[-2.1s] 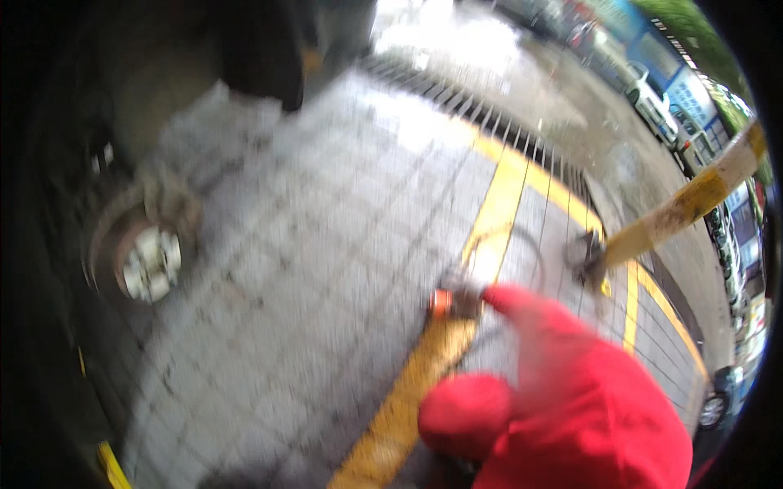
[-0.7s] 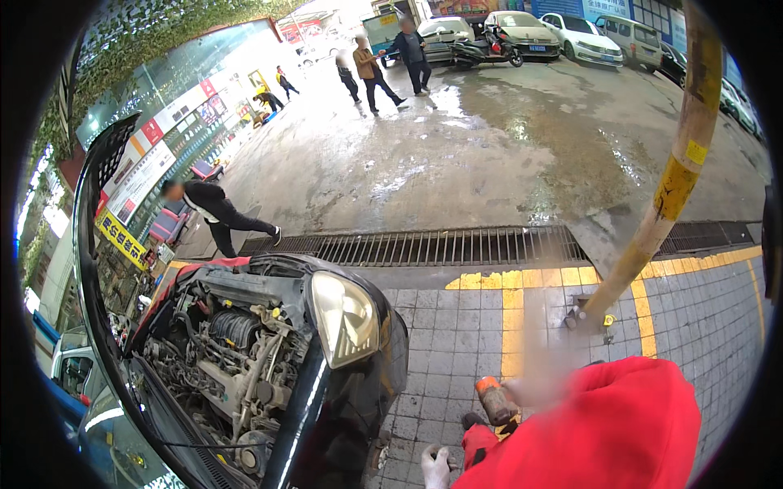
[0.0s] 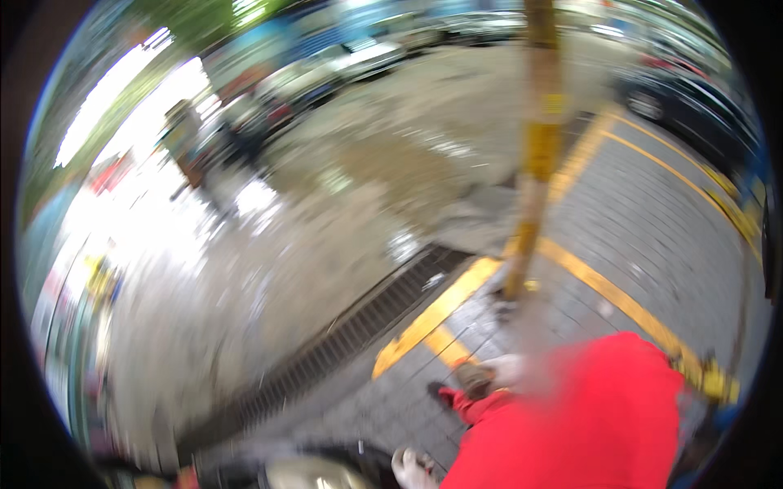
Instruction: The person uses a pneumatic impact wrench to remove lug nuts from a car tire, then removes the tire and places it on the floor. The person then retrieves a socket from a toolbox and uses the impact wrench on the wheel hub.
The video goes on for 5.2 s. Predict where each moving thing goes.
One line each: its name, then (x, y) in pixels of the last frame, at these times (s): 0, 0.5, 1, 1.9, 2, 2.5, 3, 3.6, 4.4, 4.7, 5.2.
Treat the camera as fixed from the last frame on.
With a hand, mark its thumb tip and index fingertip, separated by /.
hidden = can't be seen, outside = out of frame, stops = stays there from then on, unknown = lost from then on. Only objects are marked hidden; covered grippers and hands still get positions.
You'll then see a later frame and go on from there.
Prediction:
orange pneumatic impact wrench: (472, 378) (378, 331) hidden hidden hidden hidden (193, 359) (169, 392) (157, 445) (144, 459) (152, 466)
black socket with red band: (395, 483) (304, 434) (244, 385) (202, 422) (200, 426) (177, 447) (184, 478) (161, 468) (130, 439) (125, 437) (152, 452)
left hand: (404, 449)/(404, 447) (309, 378)/(313, 387) (232, 374)/(236, 377) (192, 423)/(195, 424) (191, 427)/(193, 428) (171, 448)/(172, 448) (180, 480)/(183, 480) (158, 471)/(160, 469) (127, 431)/(129, 432) (121, 429)/(123, 431) (151, 447)/(154, 453)
right hand: (485, 395)/(477, 379) (381, 347)/(385, 338) (380, 348)/(382, 347) (268, 341)/(272, 340) (260, 347)/(264, 346) (239, 371)/(242, 369) (198, 359)/(198, 358) (174, 394)/(174, 396) (155, 442)/(157, 440) (143, 453)/(145, 448) (153, 468)/(156, 464)

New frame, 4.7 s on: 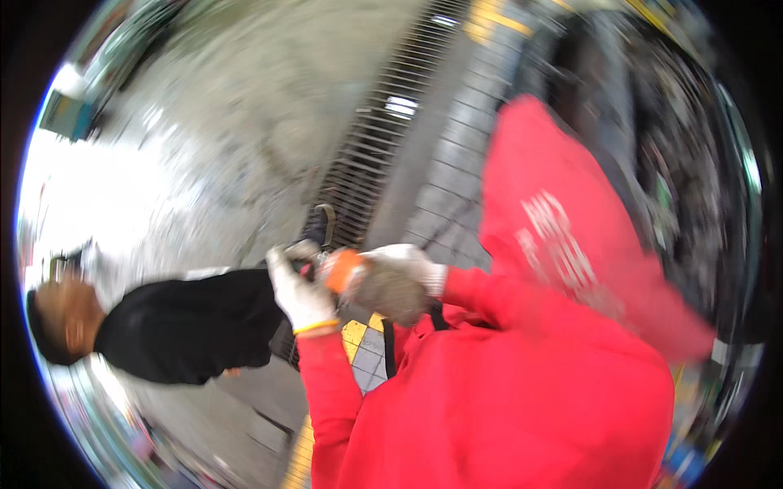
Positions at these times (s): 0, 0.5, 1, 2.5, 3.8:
orange pneumatic impact wrench: (377, 285) (377, 313) (405, 338) (503, 384) (539, 384)
black socket with red band: (303, 268) (362, 263) (418, 299) (513, 345) hidden
left hand: (278, 249)/(287, 250) (358, 245)/(371, 252) (431, 278)/(427, 293) (530, 334)/(521, 331) (583, 348)/(569, 344)
right hand: (370, 260)/(357, 251) (386, 313)/(382, 295) (416, 340)/(419, 321) (505, 390)/(515, 378) (536, 384)/(535, 371)

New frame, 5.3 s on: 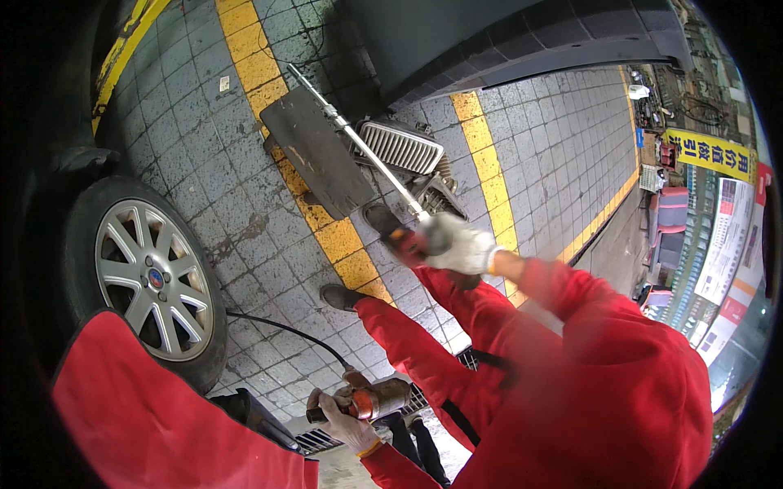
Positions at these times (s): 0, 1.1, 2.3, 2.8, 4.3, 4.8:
orange pneumatic impact wrench: (377, 400) (381, 297) (375, 282) (345, 279) (193, 229) (194, 225)
black socket with red band: (318, 414) (326, 305) (325, 296) (303, 289) (153, 258) (153, 258)
red cordless driver with long extension: (412, 243) (483, 166) (475, 159) hidden hidden hidden
small dark wooden stool: (316, 152) (316, 152) (312, 152) (289, 5) outside outside
left hand: (320, 397)/(316, 390) (333, 286)/(329, 283) (329, 277)/(325, 274) (302, 272)/(303, 268) (151, 255)/(152, 238) (148, 248)/(156, 239)
right hand: (430, 261)/(437, 230) (511, 170)/(503, 159) (357, 200)/(354, 208) (295, 60)/(291, 60) (201, 252)/(191, 245) (199, 254)/(202, 255)

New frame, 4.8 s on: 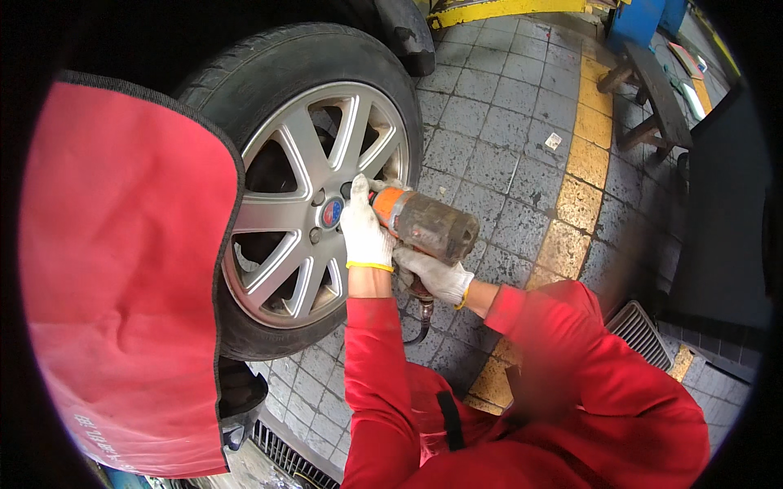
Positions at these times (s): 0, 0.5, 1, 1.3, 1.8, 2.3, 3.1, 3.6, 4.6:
orange pneumatic impact wrench: (426, 222) (427, 225) (441, 235) (441, 239) (475, 206) (469, 197) (413, 238) (418, 235) (462, 244)
black socket with red band: (351, 191) (365, 195) (363, 207) (358, 214) (402, 163) (398, 158) (332, 203) (344, 206) (381, 219)
left hand: (358, 177)/(375, 182) (341, 173)/(365, 180) (323, 192)/(358, 189) (316, 205)/(343, 194) (241, 332)/(227, 330) (190, 346)/(198, 342) (330, 208)/(352, 205) (324, 196)/(344, 185) (347, 187)/(364, 188)
right hand: (397, 251)/(397, 255) (405, 253)/(404, 244) (418, 268)/(418, 260) (417, 273)/(419, 269) (440, 236)/(439, 239) (438, 222)/(434, 218) (388, 277)/(385, 251) (396, 270)/(399, 260) (441, 276)/(441, 271)

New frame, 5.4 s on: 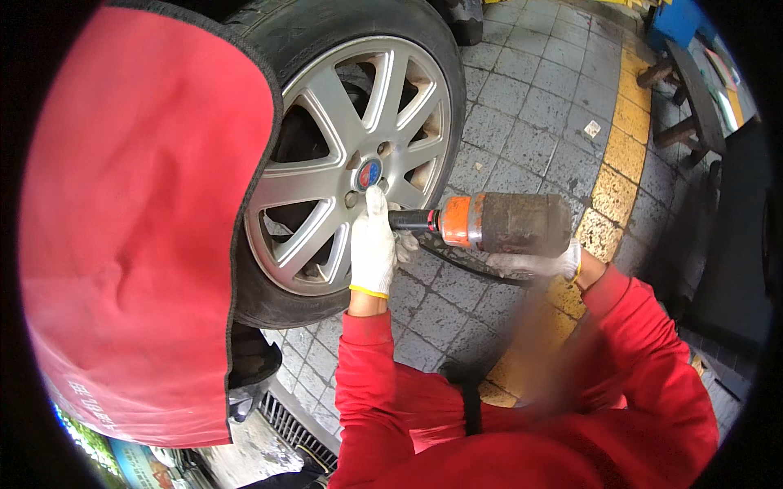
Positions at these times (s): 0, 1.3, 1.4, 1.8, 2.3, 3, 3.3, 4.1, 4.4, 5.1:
orange pneumatic impact wrench: (507, 224) (448, 247) (448, 252) (432, 251) (452, 252) (471, 232) (459, 231) (458, 230) (461, 241) (485, 263)
black socket with red band: (412, 220) (364, 201) (384, 211) (365, 207) (376, 205) (396, 189) (388, 189) (384, 191) (405, 201) (403, 226)
left hand: (369, 188)/(397, 210) (367, 192)/(380, 196) (365, 189)/(380, 190) (341, 190)/(363, 170) (340, 183)/(369, 181) (386, 195)/(409, 190) (388, 189)/(410, 188) (392, 181)/(408, 190) (381, 180)/(401, 182) (365, 213)/(376, 209)
right hand: (491, 264)/(485, 252) (420, 283)/(416, 255) (426, 285)/(421, 256) (414, 282)/(403, 255) (428, 283)/(419, 255) (445, 267)/(441, 245) (434, 262)/(434, 248) (425, 267)/(426, 266) (438, 274)/(436, 254) (450, 304)/(446, 310)

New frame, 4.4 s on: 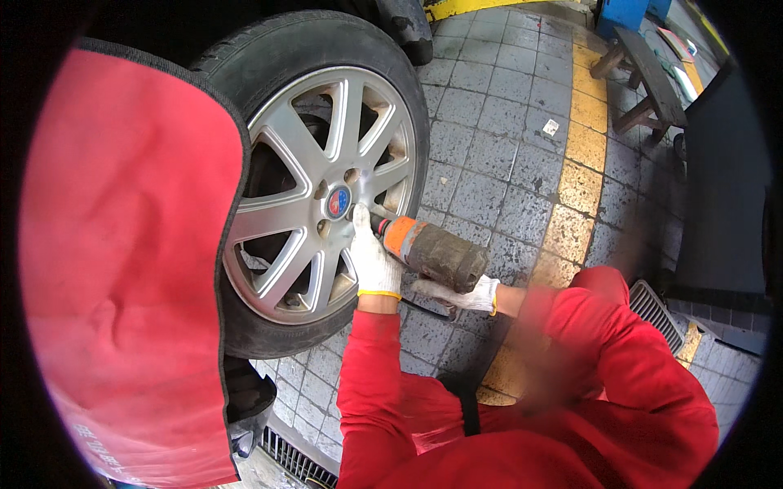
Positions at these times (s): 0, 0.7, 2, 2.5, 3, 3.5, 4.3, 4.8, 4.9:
orange pneumatic impact wrench: (436, 253) (460, 270) (464, 338) (433, 411) stops
black socket with red band: (377, 222) (377, 246) (402, 392) (358, 418) (356, 411) (351, 412) (365, 372) (354, 376) (353, 378)
car tire on silver alloy wheel: (338, 202) (338, 202) (338, 202) (338, 202) (344, 185) (448, 198) (538, 193) (556, 151) (559, 141)
left hand: (352, 205)/(371, 204) (339, 237)/(350, 232) (368, 383)/(382, 373) (326, 414)/(341, 405) (327, 410)/(339, 405) (321, 407)/(328, 402) (337, 364)/(346, 356) (328, 373)/(330, 358) (329, 375)/(331, 361)
right hand: (418, 288)/(413, 270) (433, 314)/(430, 320) (430, 347)/(425, 358) (348, 302)/(354, 297) (250, 172)/(282, 143) (512, 219)/(510, 192) (645, 192)/(616, 182) (650, 83)/(614, 96) (640, 69)/(616, 90)

